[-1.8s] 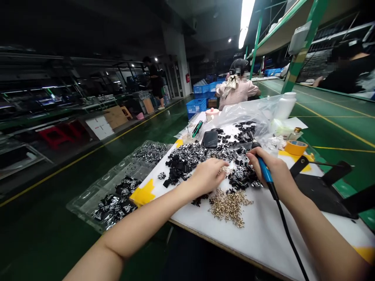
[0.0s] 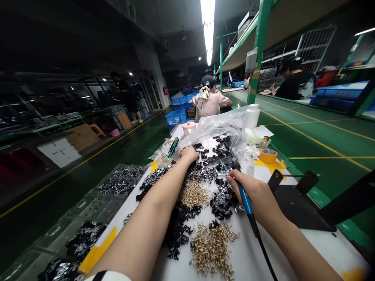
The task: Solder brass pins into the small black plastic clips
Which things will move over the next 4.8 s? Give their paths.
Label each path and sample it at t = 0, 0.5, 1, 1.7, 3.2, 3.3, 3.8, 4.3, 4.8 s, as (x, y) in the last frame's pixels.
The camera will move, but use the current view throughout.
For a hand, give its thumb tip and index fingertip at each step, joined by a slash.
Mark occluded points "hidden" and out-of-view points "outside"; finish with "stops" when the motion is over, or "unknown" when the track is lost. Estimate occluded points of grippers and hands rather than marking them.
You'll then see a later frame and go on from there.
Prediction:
blue soldering iron: (244, 196) (243, 197) (241, 197) (242, 205) (207, 194) (203, 197) (230, 203) (223, 204) (216, 210)
small black plastic clip: hidden hidden hidden hidden (162, 168) (163, 169) (167, 176) (172, 184) (177, 192)
left hand: (197, 152)/(192, 149) (192, 167)/(191, 162) (155, 207)/(166, 197) (155, 210)/(166, 203) (164, 170)/(158, 174) (167, 171)/(162, 174) (170, 192)/(177, 191) (175, 186)/(181, 183) (189, 194)/(193, 189)
right hand: (229, 180)/(231, 184) (227, 184)/(231, 186) (226, 186)/(228, 185) (224, 193)/(228, 192) (204, 188)/(201, 191) (201, 189)/(199, 193) (219, 193)/(219, 191) (213, 197)/(212, 198) (200, 203)/(208, 207)

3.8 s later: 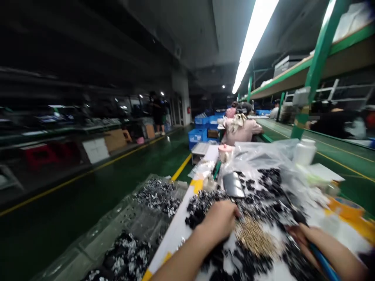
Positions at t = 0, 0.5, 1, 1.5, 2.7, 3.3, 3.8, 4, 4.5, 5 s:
blue soldering iron: (316, 254) (307, 251) (314, 259) (324, 259) (318, 265) (320, 268) (326, 259) (327, 261) (325, 261) (326, 266)
small black plastic clip: (238, 198) (244, 208) (251, 219) (236, 204) hidden hidden hidden hidden (257, 228) (256, 228)
left hand: (232, 216)/(241, 217) (238, 210)/(244, 209) (273, 227)/(270, 221) (252, 208)/(250, 206) (228, 216)/(238, 211) (235, 204)/(236, 201) (280, 244)/(288, 241) (281, 242)/(283, 231) (281, 235)/(280, 227) (280, 240)/(278, 227)
right hand: (295, 235)/(292, 231) (289, 237)/(285, 238) (283, 242)/(297, 250) (291, 234)/(306, 245) (293, 245)/(300, 254) (294, 244)/(302, 255) (290, 246)/(308, 251) (291, 243)/(308, 249) (290, 242)/(307, 249) (291, 248)/(306, 253)

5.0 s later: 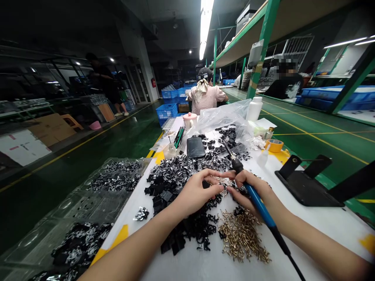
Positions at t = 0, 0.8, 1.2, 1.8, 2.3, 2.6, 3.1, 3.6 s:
blue soldering iron: (254, 195) (251, 200) (248, 207) (251, 207) (252, 204) (252, 201) stops
small black plastic clip: (206, 184) (217, 187) (217, 188) (219, 192) (223, 185) (224, 183) stops
small silver metal piece: (226, 187) (225, 187) (225, 192) (226, 192) (230, 186) (230, 183) stops
left hand: (223, 187)/(224, 177) (218, 182)/(222, 178) (225, 195)/(225, 186) (231, 202)/(230, 194) (224, 186)/(227, 178) (224, 183)/(222, 176) (227, 188)/(223, 178) (228, 190)/(223, 179)
right hand: (231, 191)/(241, 191) (230, 194)/(240, 193) (230, 198)/(235, 200) (231, 200)/(238, 202) (234, 193)/(238, 198) (238, 190)/(238, 196) stops

